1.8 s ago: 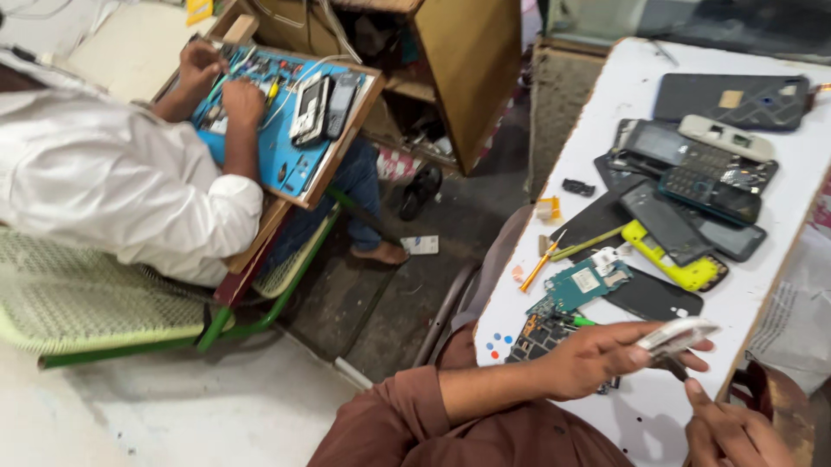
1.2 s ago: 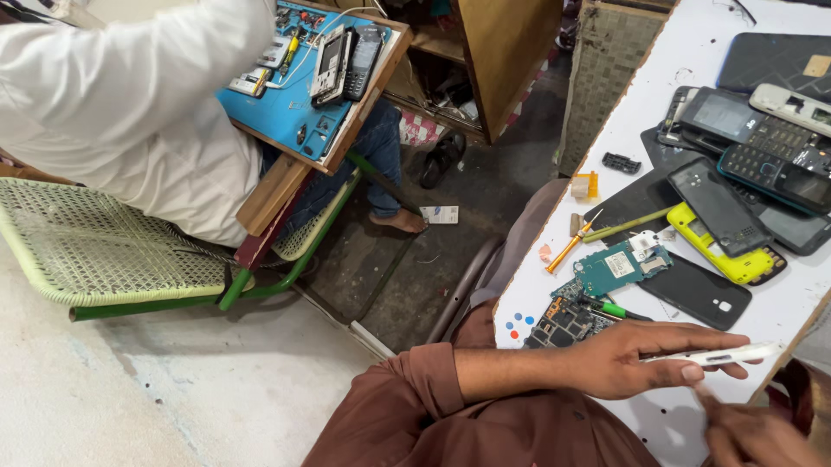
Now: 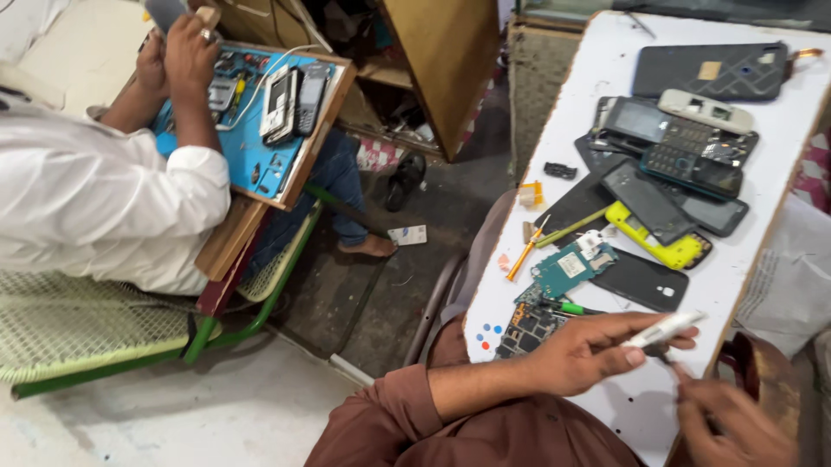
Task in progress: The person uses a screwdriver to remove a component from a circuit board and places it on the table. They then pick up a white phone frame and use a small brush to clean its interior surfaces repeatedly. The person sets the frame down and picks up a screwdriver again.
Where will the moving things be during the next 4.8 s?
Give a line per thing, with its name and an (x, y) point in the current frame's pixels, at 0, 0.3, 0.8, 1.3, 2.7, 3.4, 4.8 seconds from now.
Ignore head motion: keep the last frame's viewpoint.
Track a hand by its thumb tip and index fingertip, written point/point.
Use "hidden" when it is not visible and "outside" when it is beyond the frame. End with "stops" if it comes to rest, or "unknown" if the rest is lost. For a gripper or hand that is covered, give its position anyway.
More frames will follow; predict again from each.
white phone frame: (662, 332) (666, 339) (650, 319) (634, 318) (650, 316) (654, 318) (612, 316)
small dark brush with white-tipped handle: (686, 380) (701, 386) (665, 394) (641, 388) (646, 385) (677, 393) (690, 393)
left hand: (641, 356)/(672, 319) (642, 360)/(678, 325) (626, 338)/(664, 307) (615, 323)/(655, 296) (619, 310)/(668, 308) (629, 312)/(677, 307) (585, 329)/(629, 298)
right hand: (687, 397)/(685, 395) (688, 385)/(691, 368) (643, 394)/(648, 386) (628, 395)/(628, 382) (625, 391)/(626, 363) (657, 385)/(660, 357) (675, 389)/(665, 363)

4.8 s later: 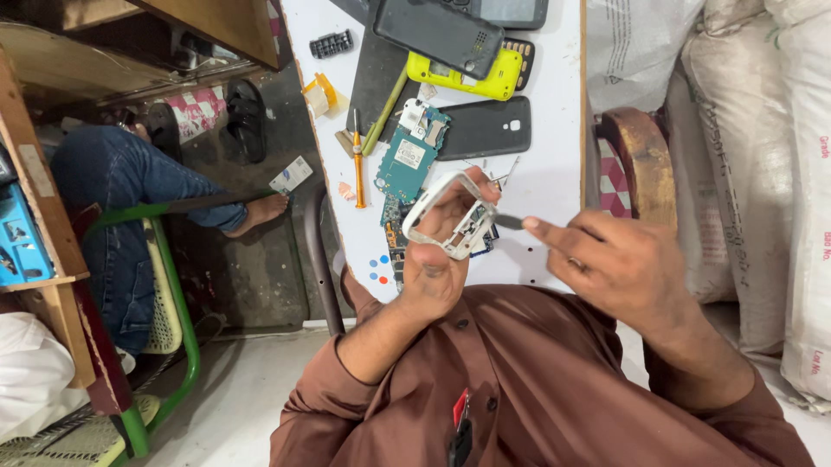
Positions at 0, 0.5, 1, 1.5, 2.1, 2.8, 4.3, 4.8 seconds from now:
white phone frame: (449, 217) (457, 225) (471, 223) (475, 231) (450, 230) (469, 227) (498, 221) (526, 190)
small dark brush with white-tipped handle: (565, 237) (556, 265) (555, 259) (549, 269) (531, 275) (555, 251) (542, 217) (591, 162)
left hand: (419, 261)/(466, 176) (419, 264)/(467, 178) (426, 243)/(487, 171) (427, 246)/(497, 191) (401, 250)/(481, 198) (419, 223)/(497, 194) (488, 226)/(507, 199) (517, 210)/(529, 173)
right hand: (552, 239)/(530, 223) (544, 285)/(523, 262) (551, 280)/(525, 266) (539, 278)/(513, 271) (522, 291)/(496, 279) (518, 261)/(537, 257) (543, 202)/(548, 203) (578, 151)/(574, 143)

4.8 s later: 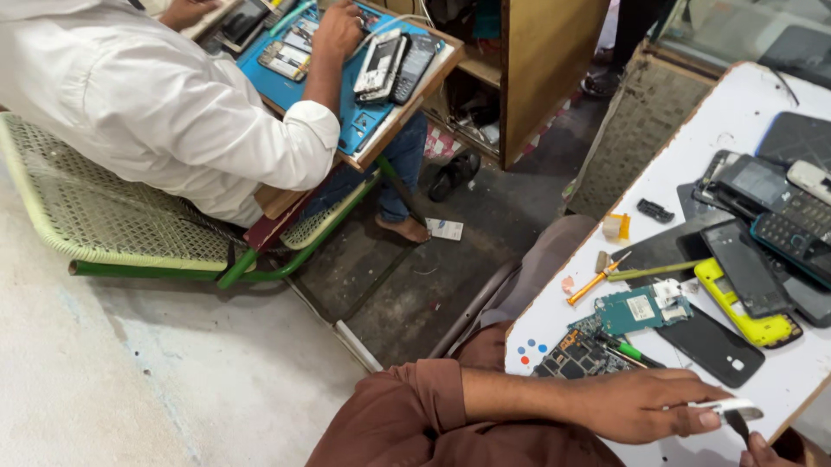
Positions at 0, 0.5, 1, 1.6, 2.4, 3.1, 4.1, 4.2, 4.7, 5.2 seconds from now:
white phone frame: (718, 411) (652, 357) (693, 414) (690, 420) (685, 417) (681, 405) (682, 395) (685, 396) (682, 396) (693, 407)
small dark brush with white-tipped handle: (749, 441) outside (732, 438) (755, 442) (742, 443) (733, 432) (751, 423) (749, 424) (791, 444) (752, 437)
left hand: (708, 417)/(722, 401) (646, 319)/(679, 338) (707, 383)/(709, 368) (699, 393)/(722, 384) (698, 396)/(710, 403) (689, 374)/(711, 385) (692, 361)/(705, 376) (693, 361)/(708, 378) (679, 355)/(700, 366) (681, 363)/(712, 383)
right hand: (744, 422)/(747, 414) outside/(827, 463) (713, 436)/(745, 429) (738, 435)/(772, 429) (720, 434)/(750, 429) (722, 423)/(750, 417) (726, 406)/(743, 406) (723, 406)/(740, 411) (750, 420)/(780, 431) (712, 412)/(764, 411)

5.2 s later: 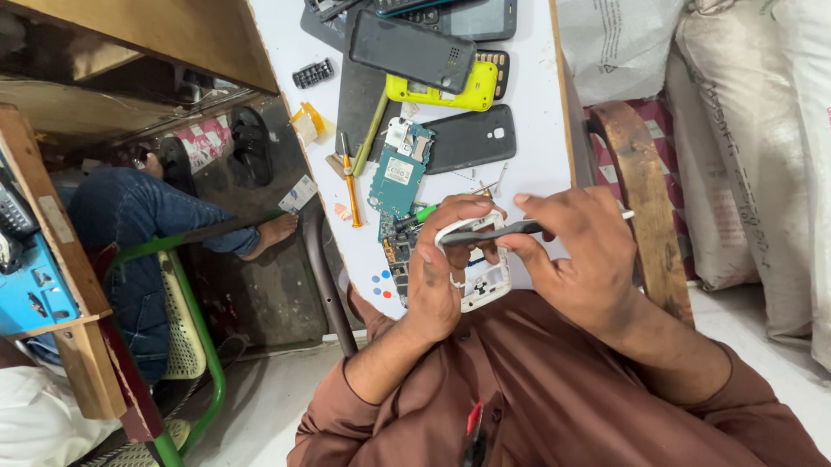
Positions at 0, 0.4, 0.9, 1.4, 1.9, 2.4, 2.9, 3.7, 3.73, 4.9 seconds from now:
white phone frame: (475, 259) (470, 261) (468, 260) (454, 253) (461, 262) (476, 264) (458, 265) (488, 240) (486, 241) (468, 262)
small dark brush with white-tipped handle: (535, 227) (530, 236) (528, 231) (582, 197) (542, 209) (535, 221) (541, 202) (587, 169) (592, 164) (532, 222)
left hand: (420, 252)/(482, 209) (416, 254)/(478, 210) (421, 250)/(477, 205) (405, 241)/(454, 198) (422, 243)/(466, 202) (432, 246)/(485, 203) (423, 253)/(474, 204) (465, 238)/(498, 199) (462, 239)/(496, 200) (423, 250)/(477, 199)
right hand: (499, 237)/(519, 199) (506, 250)/(524, 229) (502, 247)/(521, 230) (540, 206)/(567, 197) (516, 216)/(532, 205) (511, 223)/(530, 212) (513, 218)/(527, 199) (568, 182)/(575, 167) (572, 175)/(578, 162) (510, 229)/(528, 211)

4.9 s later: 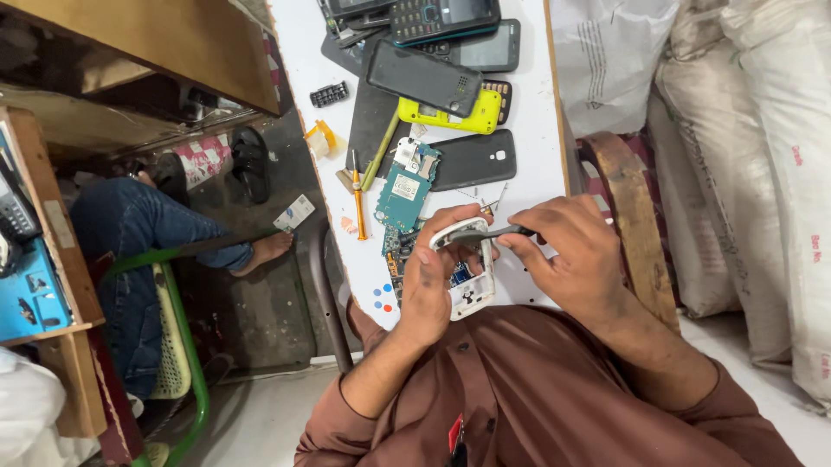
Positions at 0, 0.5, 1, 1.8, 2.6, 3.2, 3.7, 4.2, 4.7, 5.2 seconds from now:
white phone frame: (464, 267) (468, 272) (460, 267) (438, 261) (427, 265) (453, 265) (491, 233) (459, 213) (469, 221) (473, 221)
small dark brush with white-tipped handle: (525, 231) (518, 239) (537, 226) (519, 248) (522, 272) (536, 263) (547, 236) (530, 229) (527, 248) (531, 251)
left hand: (421, 253)/(472, 209) (425, 249)/(485, 213) (414, 249)/(463, 208) (397, 256)/(429, 204) (382, 261)/(407, 205) (416, 251)/(454, 203) (512, 271)/(494, 206) (443, 245)/(450, 203) (457, 246)/(459, 210) (455, 247)/(459, 214)
right hand: (503, 238)/(521, 221) (493, 249)/(513, 232) (506, 236)/(529, 220) (493, 254)/(508, 244) (492, 274)/(507, 264) (499, 284)/(498, 257) (502, 250)/(503, 254) (525, 237)/(506, 216) (528, 246)/(480, 239) (531, 246)/(483, 240)

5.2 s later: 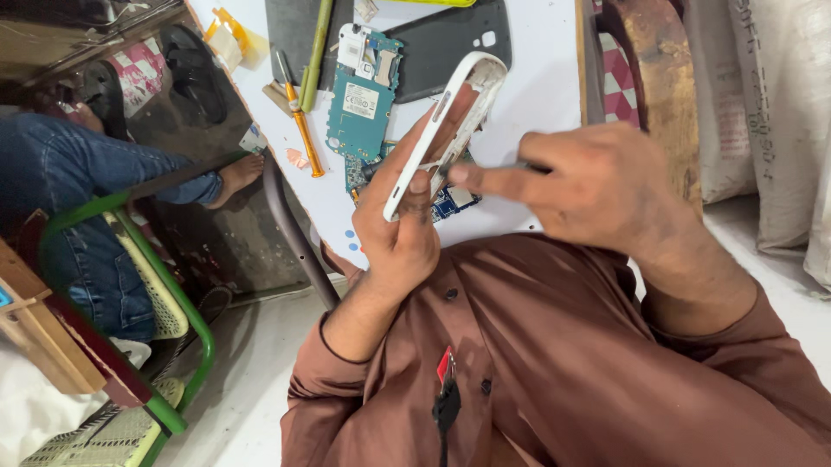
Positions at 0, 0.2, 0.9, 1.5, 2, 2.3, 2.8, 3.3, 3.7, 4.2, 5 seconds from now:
white phone frame: (445, 135) (450, 136) (452, 139) (449, 138) (446, 134) (449, 133) (444, 133) (453, 137) (457, 134) (457, 134) (465, 142)
small dark brush with white-tipped handle: (527, 169) (555, 131) (533, 162) (536, 165) (527, 183) (528, 178) (555, 126) (532, 172) (545, 156) (571, 131) (617, 100)
left hand: (423, 174)/(428, 127) (429, 178)/(433, 131) (440, 173)/(443, 131) (435, 174)/(435, 146) (425, 178)/(449, 133) (423, 179)/(448, 132) (418, 176)/(434, 120) (434, 172)/(446, 131) (440, 169)/(450, 125) (440, 166)/(452, 120) (450, 173)/(459, 135)
right hand: (528, 160)/(461, 160) (538, 136)/(466, 140) (537, 142)/(465, 145) (529, 161)/(462, 161) (525, 165)/(462, 176) (531, 163)/(466, 183) (530, 140)/(470, 138) (527, 153)/(460, 162) (547, 155)/(477, 152) (535, 141)/(497, 141) (542, 109)/(536, 110)

